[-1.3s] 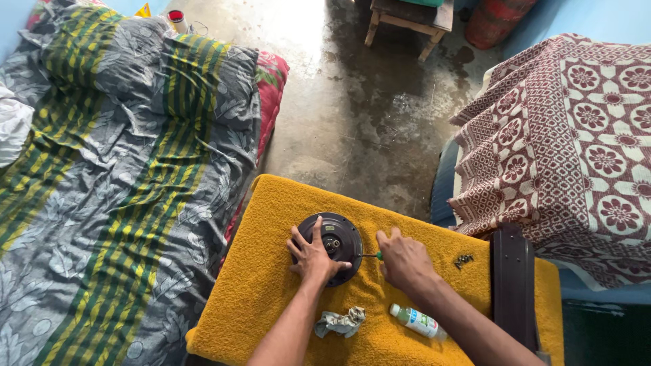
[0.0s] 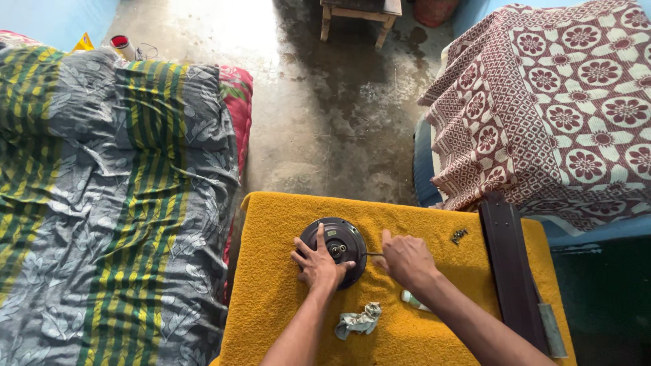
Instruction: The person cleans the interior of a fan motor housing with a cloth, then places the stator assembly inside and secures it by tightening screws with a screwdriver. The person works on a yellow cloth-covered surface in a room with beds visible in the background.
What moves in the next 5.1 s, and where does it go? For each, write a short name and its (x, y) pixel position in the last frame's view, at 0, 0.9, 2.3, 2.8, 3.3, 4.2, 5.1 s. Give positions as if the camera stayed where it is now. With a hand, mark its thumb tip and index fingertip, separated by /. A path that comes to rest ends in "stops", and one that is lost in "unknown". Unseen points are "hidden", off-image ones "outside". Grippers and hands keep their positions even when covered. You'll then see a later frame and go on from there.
right hand: (381, 262)/(395, 251) (388, 247)/(403, 260) (389, 255)/(405, 270) (395, 260)/(413, 273) (400, 260)/(405, 266) (403, 255)/(406, 257) (395, 262)/(405, 270)

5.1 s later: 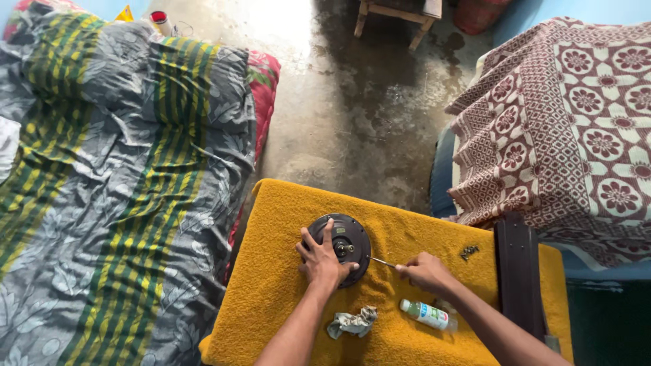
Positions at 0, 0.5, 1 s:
green-handled screwdriver: (399, 267) (404, 289) (406, 292)
left hand: (353, 268)/(327, 220) (355, 262)/(317, 223) (353, 257)/(309, 237)
right hand: (397, 269)/(405, 279) (412, 300)/(411, 287) (466, 257)/(468, 252)

